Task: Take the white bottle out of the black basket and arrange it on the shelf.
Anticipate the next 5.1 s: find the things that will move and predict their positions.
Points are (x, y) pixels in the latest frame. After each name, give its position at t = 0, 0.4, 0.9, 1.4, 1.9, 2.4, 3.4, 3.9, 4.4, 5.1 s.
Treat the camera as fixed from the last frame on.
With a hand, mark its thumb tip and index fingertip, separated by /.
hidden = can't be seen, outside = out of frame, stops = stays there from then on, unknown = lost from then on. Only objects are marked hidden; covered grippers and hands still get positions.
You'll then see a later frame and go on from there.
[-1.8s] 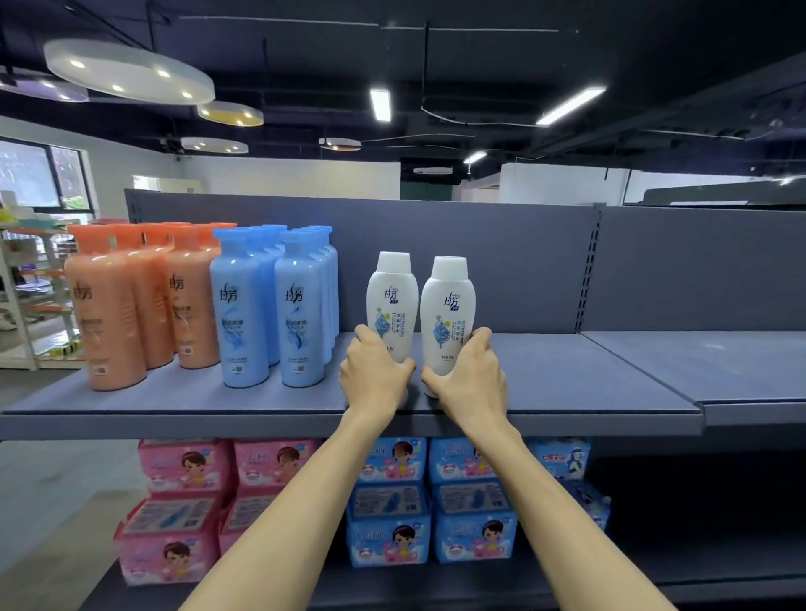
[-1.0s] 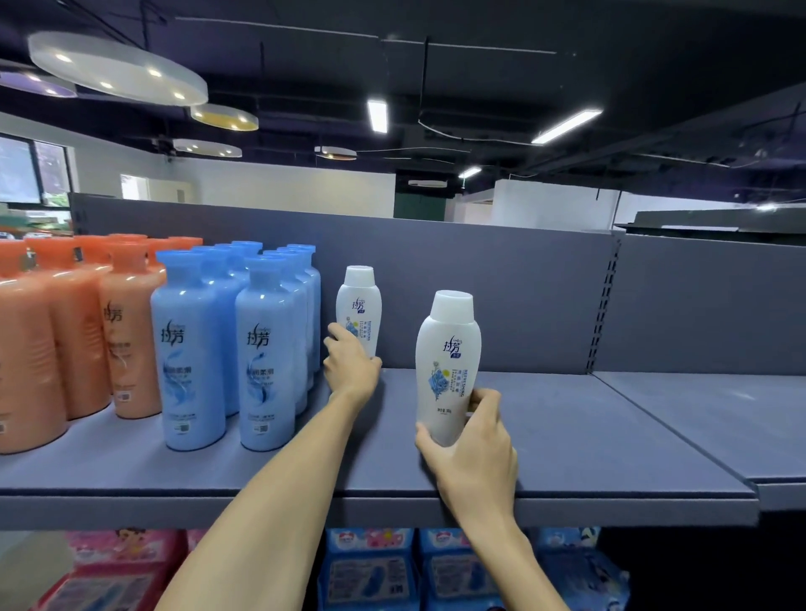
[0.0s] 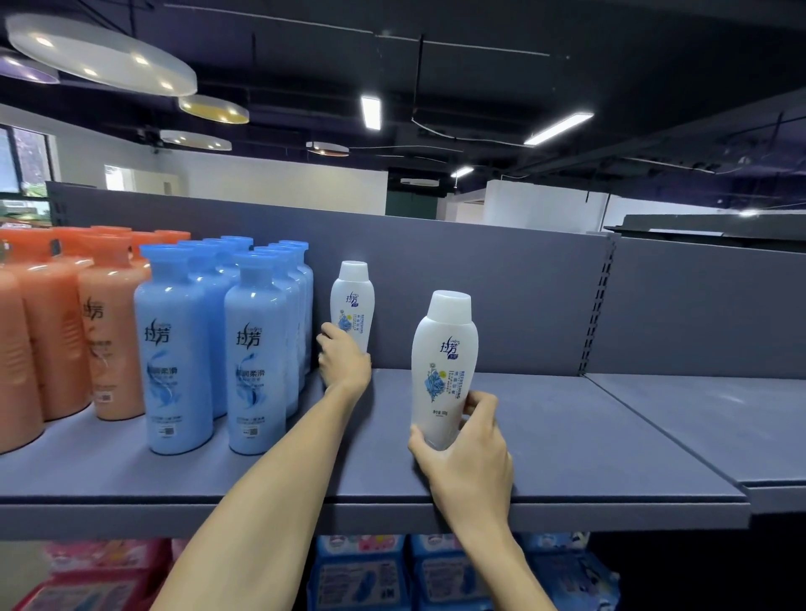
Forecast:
white shampoo bottle: (351, 314) (319, 334) stops
white shampoo bottle: (443, 370) (441, 370) (371, 340) (348, 323) stops
left hand: (365, 357)/(333, 338) (369, 384)/(354, 360) (332, 423)/(315, 390) (288, 439)/(274, 403) (279, 433)/(267, 397) (302, 452)/(287, 407) outside outside outside outside
right hand: (415, 427)/(458, 407) (413, 427)/(456, 408) (350, 388)/(388, 367) (330, 369)/(366, 351) (327, 380)/(373, 356) (360, 440)/(387, 396) outside outside outside outside

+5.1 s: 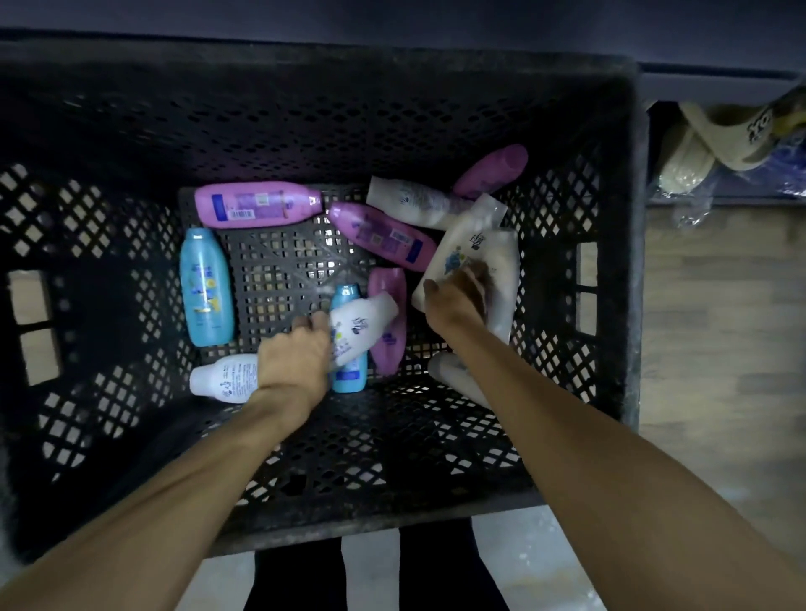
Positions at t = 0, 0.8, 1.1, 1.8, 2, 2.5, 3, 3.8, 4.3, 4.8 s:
white shampoo bottle: (353, 330) (307, 275) (265, 211) hidden hidden hidden hidden hidden hidden hidden
white shampoo bottle: (458, 252) (415, 230) (427, 173) hidden hidden hidden hidden hidden hidden hidden
left hand: (325, 368)/(316, 323) (329, 336)/(291, 297) (321, 307)/(248, 256) unknown
right hand: (433, 279)/(471, 273) (391, 275)/(435, 251) (377, 248)/(455, 200) unknown

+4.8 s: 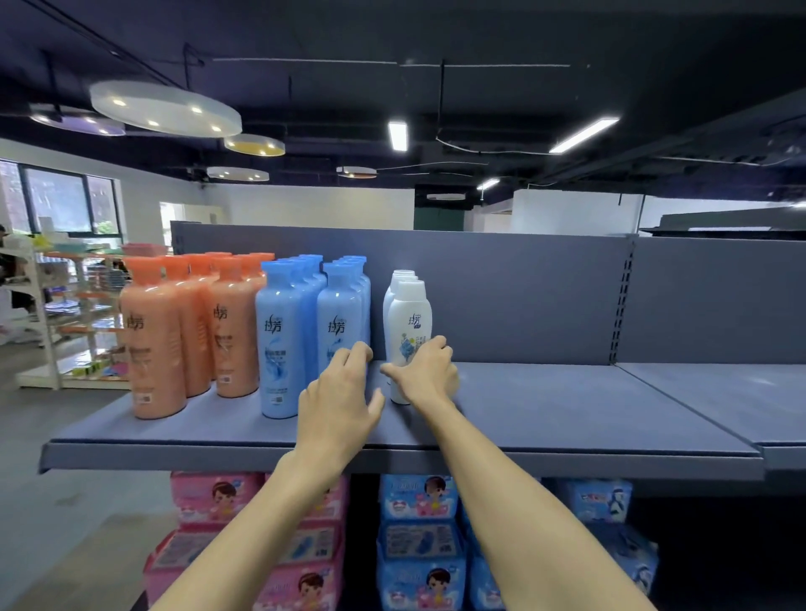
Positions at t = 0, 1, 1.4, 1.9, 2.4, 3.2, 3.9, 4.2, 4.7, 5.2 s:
left hand: (380, 384)/(368, 358) (361, 402)/(349, 375) (364, 445)/(350, 413) outside outside outside outside outside outside outside
right hand: (382, 366)/(431, 351) (380, 371)/(430, 350) (414, 432)/(443, 405) outside outside outside outside outside outside outside

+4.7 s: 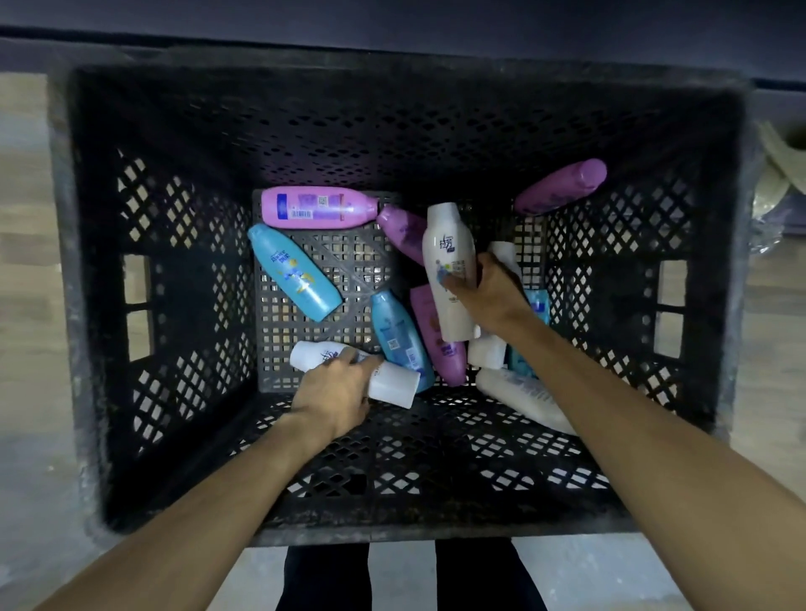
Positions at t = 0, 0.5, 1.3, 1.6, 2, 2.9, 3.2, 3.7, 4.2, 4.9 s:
white shampoo bottle: (355, 372) (354, 373) (370, 287) (364, 310) (374, 315) hidden hidden hidden hidden hidden
left hand: (360, 396)/(377, 355) (366, 357)/(327, 365) (390, 328)/(350, 296) (393, 321)/(355, 320) (408, 341)/(381, 329) unknown
right hand: (443, 274)/(465, 269) (441, 302)/(472, 272) (430, 315)/(467, 294) (434, 312)/(467, 293) (433, 320)/(464, 297) unknown

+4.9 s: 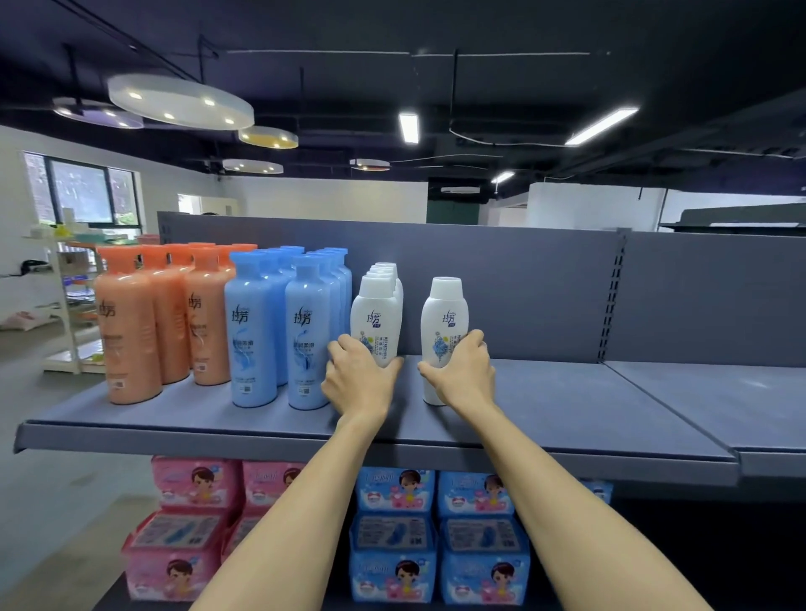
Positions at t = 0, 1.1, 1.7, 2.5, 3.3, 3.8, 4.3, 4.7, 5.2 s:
white shampoo bottle: (443, 338) (424, 309) (424, 321) (424, 321) hidden hidden hidden hidden hidden
left hand: (400, 355)/(353, 350) (394, 357)/(352, 351) (398, 374)/(351, 351) outside/(411, 590) outside outside outside outside outside
right hand: (422, 362)/(462, 347) (408, 329)/(437, 316) (437, 374)/(464, 351) outside/(449, 591) outside unknown

